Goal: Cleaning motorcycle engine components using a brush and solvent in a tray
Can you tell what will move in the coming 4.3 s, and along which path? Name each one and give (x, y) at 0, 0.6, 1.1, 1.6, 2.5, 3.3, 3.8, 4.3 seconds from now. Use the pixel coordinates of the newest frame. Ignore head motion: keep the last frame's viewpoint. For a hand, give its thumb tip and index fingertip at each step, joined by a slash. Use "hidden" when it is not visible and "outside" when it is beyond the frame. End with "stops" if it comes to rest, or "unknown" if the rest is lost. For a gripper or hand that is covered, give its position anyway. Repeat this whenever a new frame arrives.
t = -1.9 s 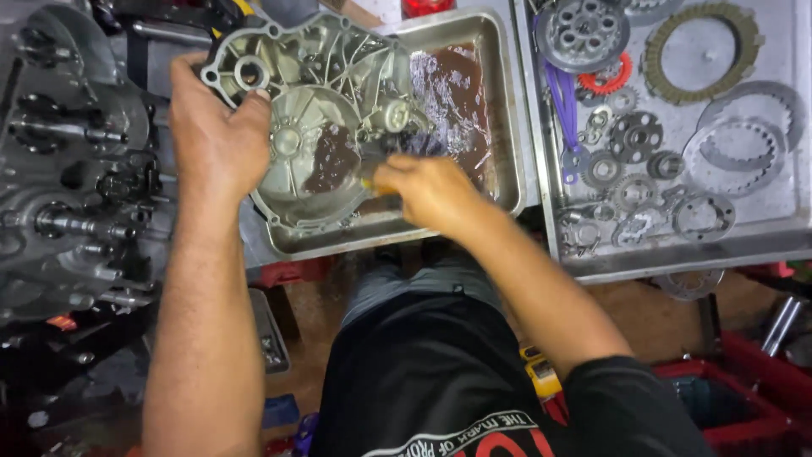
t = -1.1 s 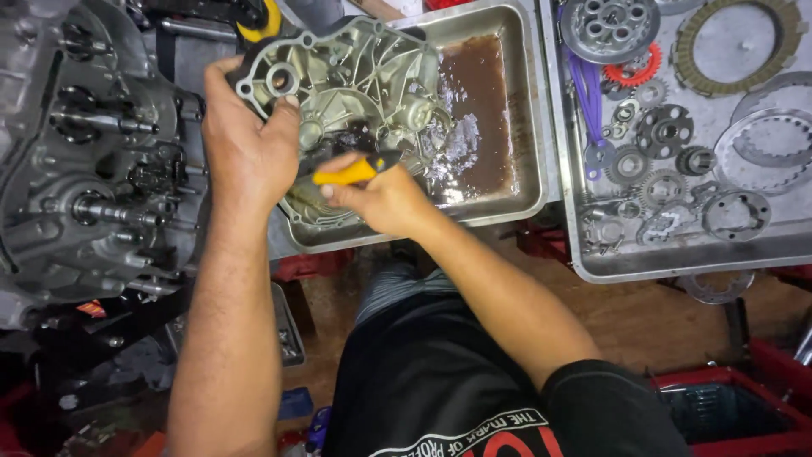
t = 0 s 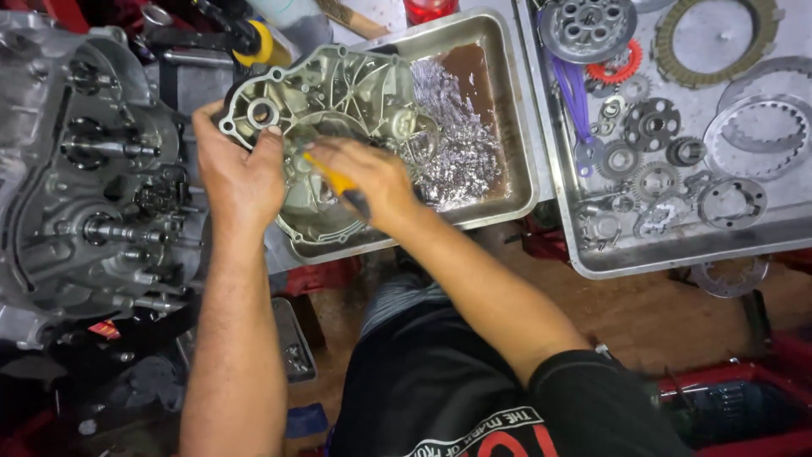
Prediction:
yellow and black handled brush: (331, 175) (333, 157) (310, 166) (303, 166) (309, 170) (331, 158) (344, 157) (371, 160)
left hand: (271, 135)/(233, 111) (271, 131)/(231, 104) (267, 132)/(229, 106) (263, 135)/(228, 109) (265, 131)/(228, 105) (267, 126)/(230, 101) (281, 120)/(242, 90) (279, 118)/(244, 83)
right hand: (320, 177)/(310, 159) (326, 174)/(325, 157) (326, 192)/(309, 174) (316, 175)/(295, 160) (314, 190)/(314, 174) (315, 167)/(318, 150) (329, 170)/(331, 155) (362, 174)/(358, 158)

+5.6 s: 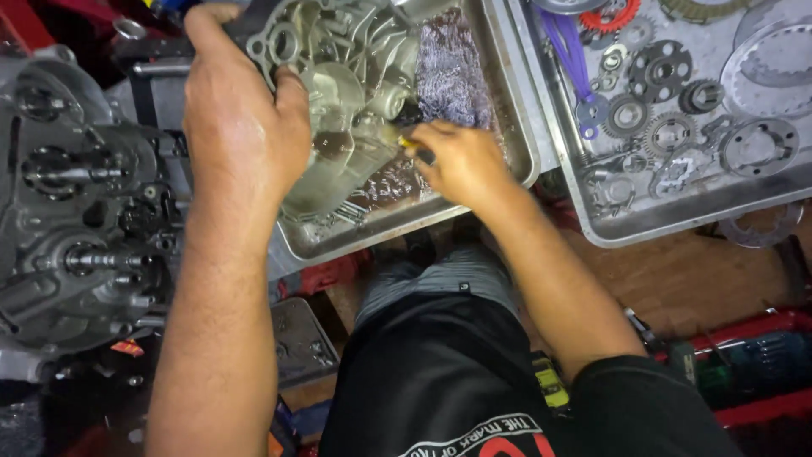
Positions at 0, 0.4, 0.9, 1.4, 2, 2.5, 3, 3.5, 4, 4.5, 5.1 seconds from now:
silver engine side cover: (340, 99) (336, 92) (333, 93) (338, 98) (333, 96) (333, 100) (330, 113) (333, 114) (321, 143) (306, 140) (295, 148)
yellow and black handled brush: (409, 145) (399, 156) (413, 157) (427, 130) (412, 129) (397, 150) (424, 83) (434, 70) (406, 116) (391, 121) (338, 105)
left hand: (280, 76)/(237, 29) (280, 66)/(235, 14) (273, 58)/(225, 10) (277, 68)/(230, 22) (279, 66)/(230, 18) (270, 73)/(223, 24) (283, 79)/(228, 18) (296, 80)/(243, 15) (284, 108)/(233, 41) (254, 109)/(207, 47) (273, 115)/(222, 52)
right hand: (410, 161)/(401, 147) (393, 151)/(385, 139) (413, 157)/(407, 160) (423, 136)/(423, 129) (411, 134)/(409, 125) (394, 156)/(393, 146) (408, 89)/(410, 74) (418, 80)/(423, 66) (391, 121)/(390, 103) (367, 129)/(366, 112) (320, 116)/(317, 90)

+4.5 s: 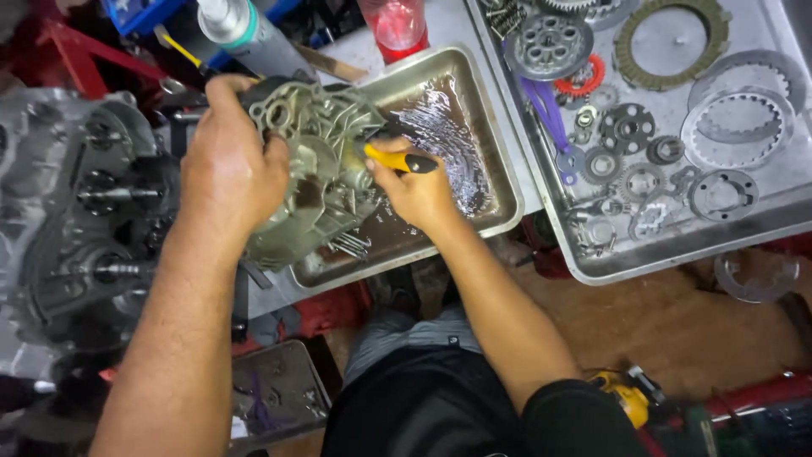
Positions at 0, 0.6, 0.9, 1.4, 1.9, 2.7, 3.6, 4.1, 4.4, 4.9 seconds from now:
yellow and black handled brush: (391, 157) (345, 137) (365, 150) (392, 166) (371, 152) (370, 160) (363, 154) (363, 161) (363, 166) (372, 174)
left hand: (276, 140)/(245, 90) (291, 146)/(256, 94) (294, 143)/(266, 96) (303, 146)/(275, 91) (302, 148)/(276, 92) (305, 152)/(281, 95) (306, 154)/(285, 98) (303, 159)/(281, 103) (303, 153)/(284, 98) (308, 153)/(279, 98)
right hand: (369, 163)/(369, 150) (330, 145)/(329, 125) (352, 153)/(353, 134) (366, 165)/(365, 141) (352, 160)/(354, 139) (355, 166)/(357, 148) (352, 165)/(344, 142) (354, 171)/(348, 147) (352, 166)/(348, 147) (358, 172)/(356, 160)

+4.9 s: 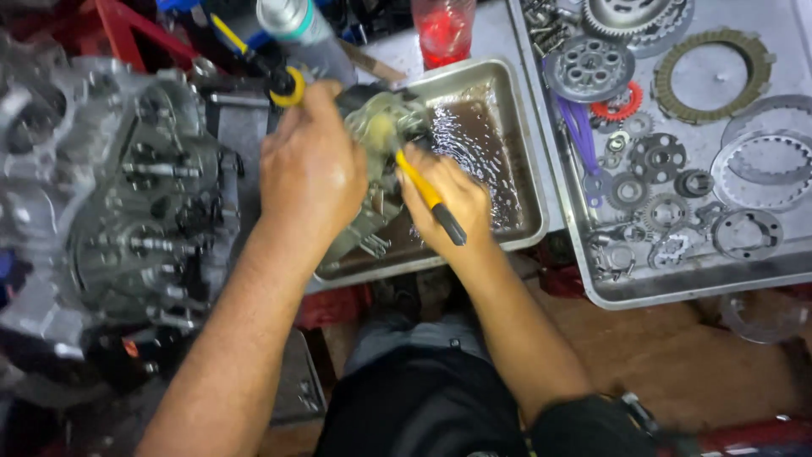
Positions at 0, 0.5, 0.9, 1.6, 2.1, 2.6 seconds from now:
silver engine side cover: (374, 168) (354, 177) (348, 179) (362, 179) (375, 178) (380, 173)
yellow and black handled brush: (417, 180) (450, 176) (430, 159) (442, 192) (440, 183) (458, 180)
left hand: (354, 154)/(335, 99) (328, 155)/(306, 106) (314, 157)/(288, 107) (335, 154)/(309, 107) (349, 150)/(325, 100) (357, 151)/(323, 100)
right hand: (404, 177)/(404, 165) (429, 165)/(431, 157) (417, 159)/(413, 148) (432, 178)/(432, 165) (434, 174)/(435, 159) (450, 184)/(453, 167)

